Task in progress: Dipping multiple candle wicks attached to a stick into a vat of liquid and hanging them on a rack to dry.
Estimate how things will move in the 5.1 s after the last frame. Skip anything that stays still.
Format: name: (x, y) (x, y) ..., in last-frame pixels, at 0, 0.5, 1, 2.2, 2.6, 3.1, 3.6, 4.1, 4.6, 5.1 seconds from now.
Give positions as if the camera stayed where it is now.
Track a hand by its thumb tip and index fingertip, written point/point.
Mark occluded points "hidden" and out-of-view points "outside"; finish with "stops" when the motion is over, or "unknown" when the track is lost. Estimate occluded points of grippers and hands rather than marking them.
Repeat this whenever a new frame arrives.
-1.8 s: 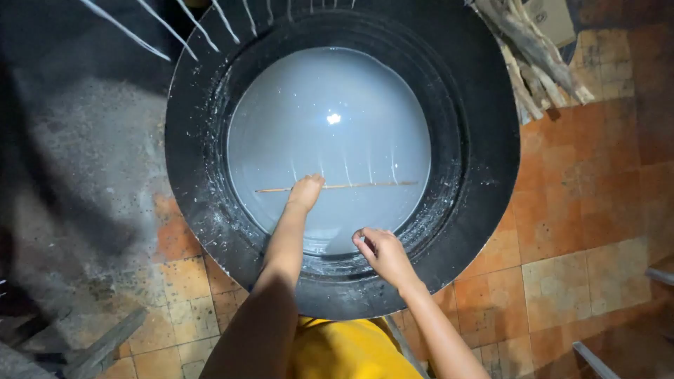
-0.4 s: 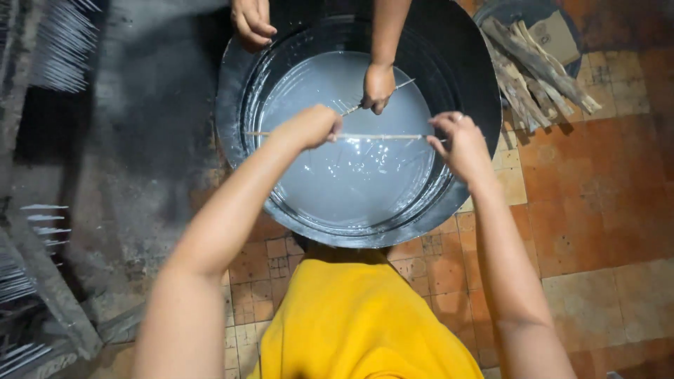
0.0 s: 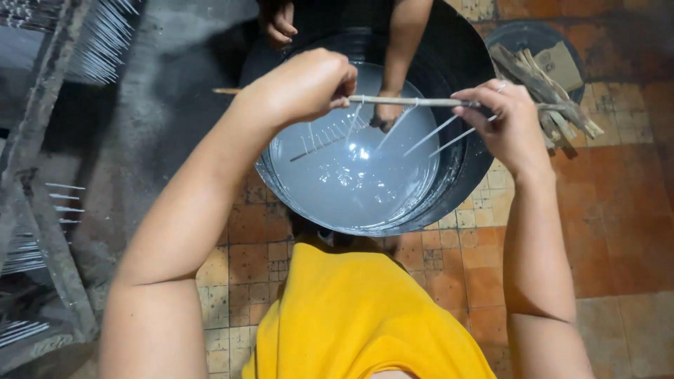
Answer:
wooden stick with five candle wicks: (379, 100) (386, 84) (374, 99) (371, 117) (356, 159) (351, 167) (354, 168) (367, 107) (368, 107) (367, 123)
left hand: (346, 107)/(343, 102) (356, 92)/(347, 73) (406, 106)/(395, 96) (366, 117)/(366, 119) (353, 157)/(353, 159) (342, 170)/(349, 169) (355, 170)/(353, 168) (372, 115)/(365, 109) (371, 115)/(364, 111) (382, 129)/(374, 124)
right hand: (454, 112)/(452, 99) (462, 91)/(460, 81) (452, 105)/(448, 94) (388, 193)/(390, 184) (394, 183)/(393, 180) (396, 177)/(393, 176) (390, 184)/(389, 185) (399, 172)/(396, 166) (341, 357)/(336, 345) (392, 135)/(388, 115)

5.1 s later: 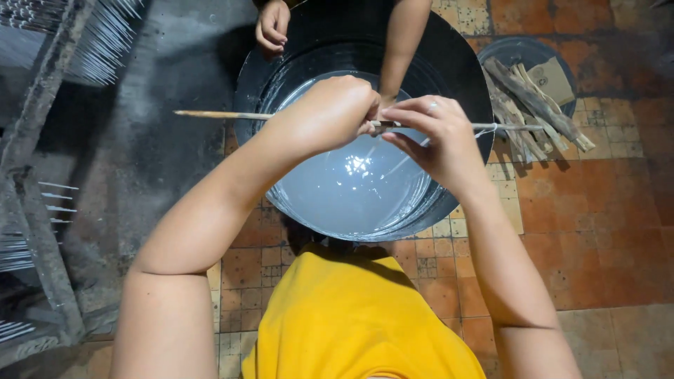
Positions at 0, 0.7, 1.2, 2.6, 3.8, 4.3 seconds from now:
wooden stick with five candle wicks: (360, 122) (369, 128) (366, 166) (338, 166) (379, 35) (398, 42)
left hand: (375, 129)/(367, 124) (378, 137)/(368, 132) (364, 168)/(360, 168) (335, 165)/(337, 167) (380, 40)/(378, 39) (398, 48)/(397, 39)
right hand: (384, 134)/(380, 115) (410, 125)/(408, 102) (406, 184)/(406, 178) (358, 193)/(361, 182) (457, 45)/(459, 27) (490, 51)/(492, 39)

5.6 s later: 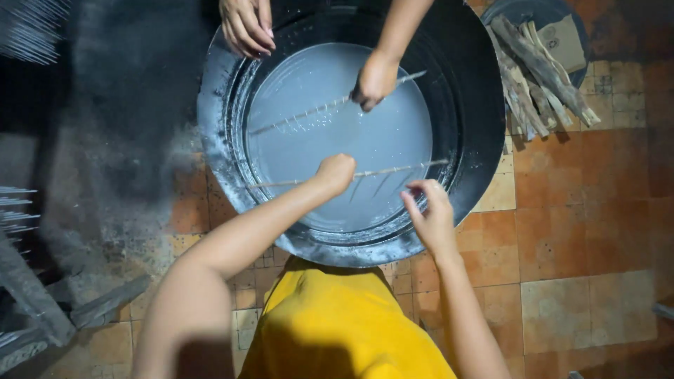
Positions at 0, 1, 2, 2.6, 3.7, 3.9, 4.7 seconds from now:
wooden stick with five candle wicks: (348, 176) (333, 124) (362, 58) (395, 128) (353, 161) (348, 170) (347, 166)
left hand: (349, 176)/(345, 174) (324, 128)/(331, 125) (336, 43)/(357, 50) (382, 128)/(395, 102) (349, 159)/(348, 153) (343, 169)/(343, 165) (339, 168)/(339, 165)
right hand: (400, 195)/(405, 190) (361, 227)/(368, 211) (482, 100)/(508, 60) (483, 159)/(486, 146) (386, 166)/(389, 160) (376, 171)/(378, 168) (380, 174)/(380, 157)

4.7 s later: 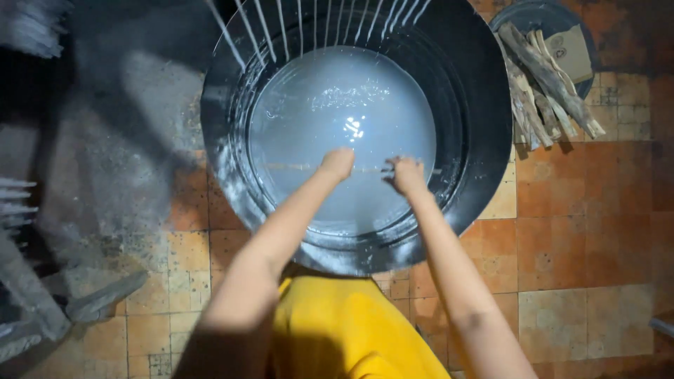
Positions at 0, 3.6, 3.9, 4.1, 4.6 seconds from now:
wooden stick with five candle wicks: (353, 169) hidden outside outside outside
right hand: (385, 179)/(386, 162) outside outside outside outside

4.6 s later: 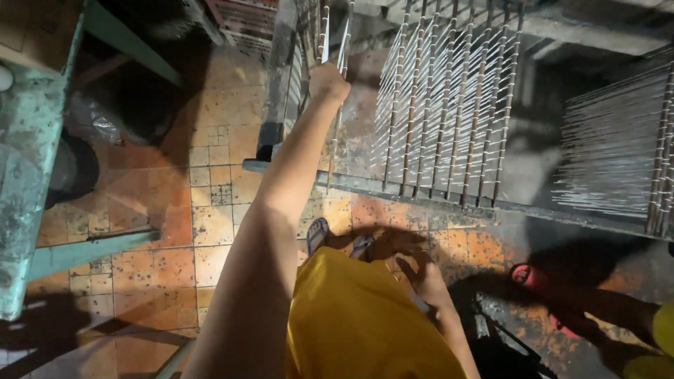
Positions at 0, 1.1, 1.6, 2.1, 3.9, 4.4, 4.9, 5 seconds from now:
wooden stick with five candle wicks: (339, 89) (332, 81) (333, 78) (324, 81) hidden hidden hidden hidden
wooden stick with many thin candle wicks: (396, 93) (396, 93) (396, 93) (396, 93) hidden hidden hidden outside
left hand: (340, 87)/(333, 80) (332, 75)/(331, 75) (330, 73)/(329, 73) (394, 93)/(388, 98) unknown
right hand: (399, 260)/(396, 249) (392, 259)/(389, 247) (393, 256)/(390, 245) (400, 225)/(406, 199) unknown

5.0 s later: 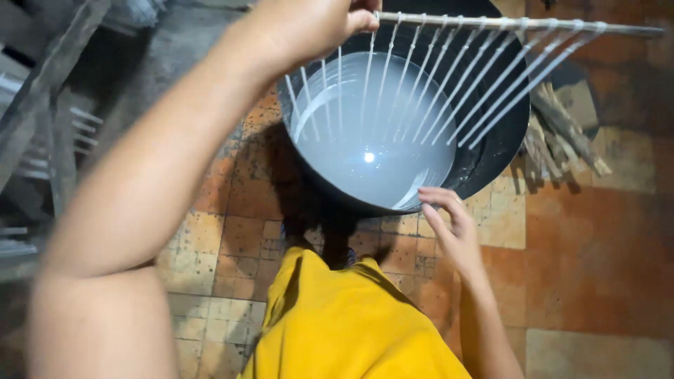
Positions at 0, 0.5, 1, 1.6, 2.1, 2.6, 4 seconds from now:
wooden stick with many thin candle wicks: (390, 18) (392, 73) (372, 122) (377, 110) (410, 34) outside (414, 32)
left hand: (376, 28)/(372, 25) (375, 70)/(372, 70) (357, 117)/(357, 119) (359, 108)/(357, 109) (388, 29)/(384, 24) outside (388, 31)/(386, 23)
right hand: (425, 209)/(418, 201) (404, 144)/(404, 139) (397, 133)/(402, 122) (400, 120)/(407, 102) (450, 47)/(450, 31) (494, 5)/outside (452, 35)/(451, 28)

